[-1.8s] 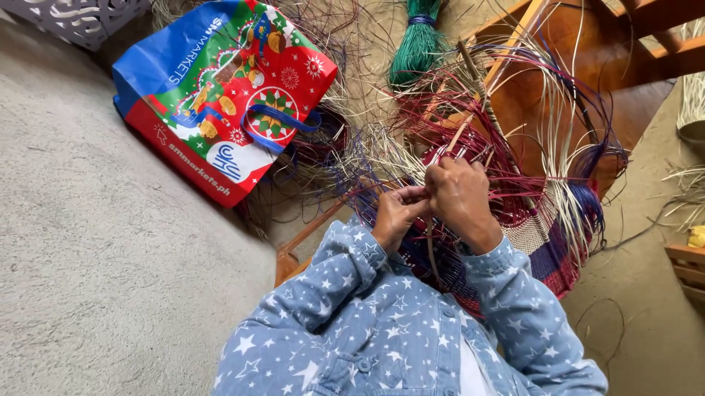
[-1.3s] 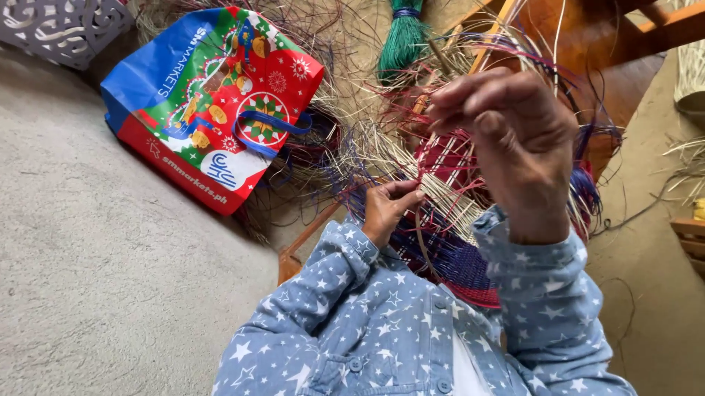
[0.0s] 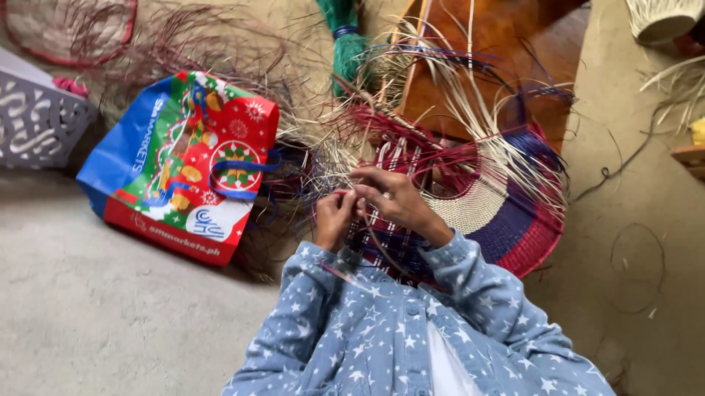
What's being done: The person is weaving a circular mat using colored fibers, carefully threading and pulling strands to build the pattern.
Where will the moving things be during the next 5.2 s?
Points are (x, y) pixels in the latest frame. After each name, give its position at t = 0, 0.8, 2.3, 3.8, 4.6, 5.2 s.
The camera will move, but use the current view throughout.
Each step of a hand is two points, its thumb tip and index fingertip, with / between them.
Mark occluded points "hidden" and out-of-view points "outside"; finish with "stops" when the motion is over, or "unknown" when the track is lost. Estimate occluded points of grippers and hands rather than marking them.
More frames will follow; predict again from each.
circular woven fiber mat: (457, 204) (451, 216) (435, 213) (405, 228) (411, 222) (402, 216)
left hand: (361, 191)/(363, 202) (324, 235)/(315, 264) (402, 140)/(413, 125) (441, 193)/(439, 193) (441, 188)/(439, 188) (432, 186)/(434, 185)
right hand: (360, 189)/(348, 175) (541, 240)/(560, 230) (428, 298)/(424, 296) (589, 78)/(591, 85) (451, 219)/(451, 214) (444, 175)/(444, 172)

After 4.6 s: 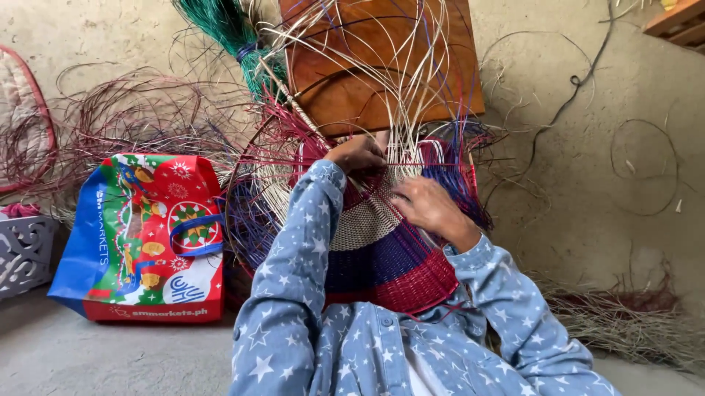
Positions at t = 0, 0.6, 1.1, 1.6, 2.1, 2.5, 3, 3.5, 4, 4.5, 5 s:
left hand: (384, 167)/(384, 167) (380, 166)/(383, 163) (386, 159)/(385, 160) (387, 158)/(384, 153) (391, 154)/(383, 151) (395, 145)/(388, 135) (380, 162)/(383, 152) (387, 158)/(387, 156) (394, 159)/(390, 154) (395, 160)/(395, 156) (394, 166)/(396, 160)
right hand: (394, 200)/(395, 194) (379, 154)/(379, 150) (383, 161)/(384, 155) (377, 179)/(379, 161) (395, 182)/(399, 165) (400, 178)/(406, 165) (443, 173)/(440, 166) (423, 166)/(417, 160) (394, 175)/(402, 165) (393, 176)/(393, 170) (398, 142)/(391, 140)

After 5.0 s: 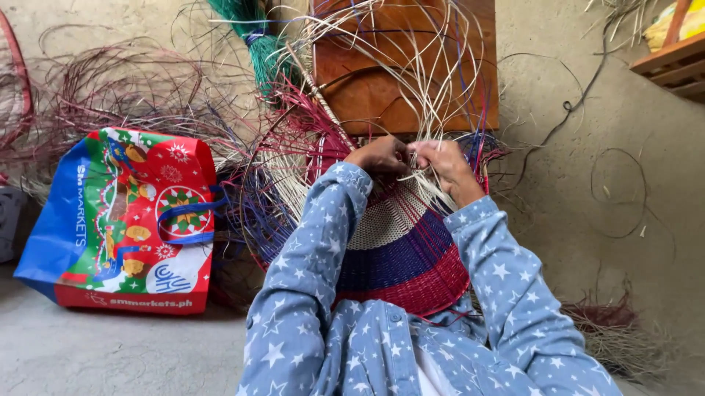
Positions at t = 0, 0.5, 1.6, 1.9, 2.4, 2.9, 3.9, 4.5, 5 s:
left hand: (405, 172)/(407, 167) (413, 164)/(407, 161) (409, 170)/(407, 164) (412, 164)/(408, 164) (413, 173)/(410, 170) (424, 166)/(421, 166) (424, 179)/(422, 171) (428, 175)/(424, 171) (427, 177)/(422, 180)
right hand: (419, 150)/(411, 147) (411, 147)/(414, 151) (412, 134)/(416, 146) (415, 159)/(417, 156) (426, 165)/(440, 172) (426, 155)/(433, 158) (456, 134)/(456, 154) (433, 164)/(443, 169) (427, 191)/(440, 199)

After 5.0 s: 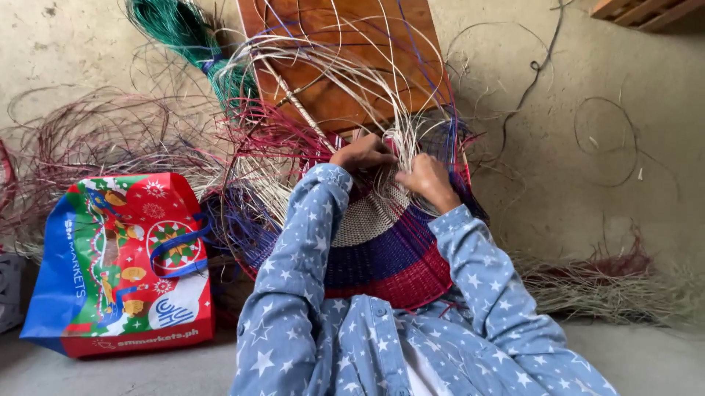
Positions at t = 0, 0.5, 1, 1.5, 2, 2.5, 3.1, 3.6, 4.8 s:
right hand: (399, 176)/(414, 180) (406, 130)/(412, 135) (403, 168)/(412, 171) (397, 148)/(405, 148) (407, 161)/(422, 170) (399, 147)/(407, 145) (402, 139)/(411, 140) (400, 142)/(394, 147) (411, 171)/(428, 173)

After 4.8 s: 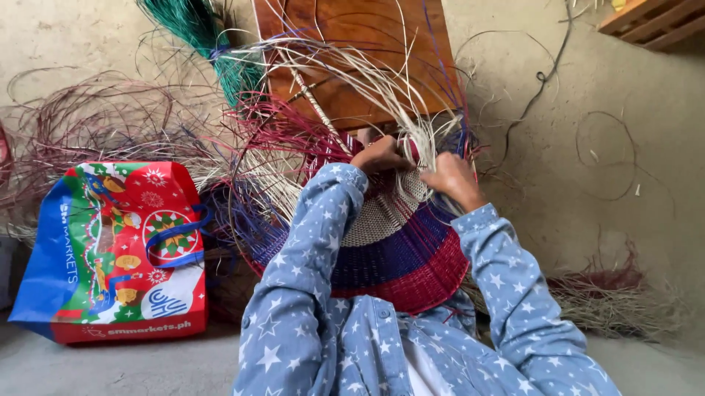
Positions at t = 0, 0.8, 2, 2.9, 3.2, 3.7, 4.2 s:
right hand: (421, 179)/(437, 183) (416, 147)/(419, 164) (419, 154)/(425, 166) (422, 129)/(435, 141) (424, 144)/(424, 147) (424, 150)/(436, 161) (422, 171)/(430, 174)

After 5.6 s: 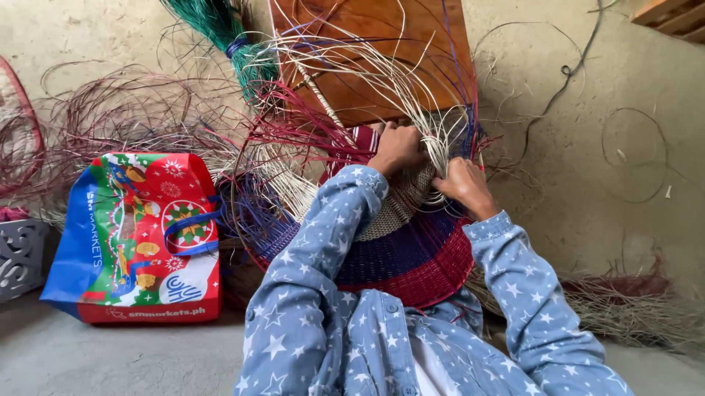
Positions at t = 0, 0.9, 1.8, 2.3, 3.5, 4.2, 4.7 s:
left hand: (428, 157)/(414, 148) (424, 170)/(412, 165) (432, 172)/(422, 159) stops
right hand: (434, 184)/(450, 183) (431, 145)/(433, 155) (438, 173)/(444, 176) (430, 148)/(438, 167) (429, 150)/(444, 157) (440, 159)/(450, 161) (429, 186)/(441, 185)

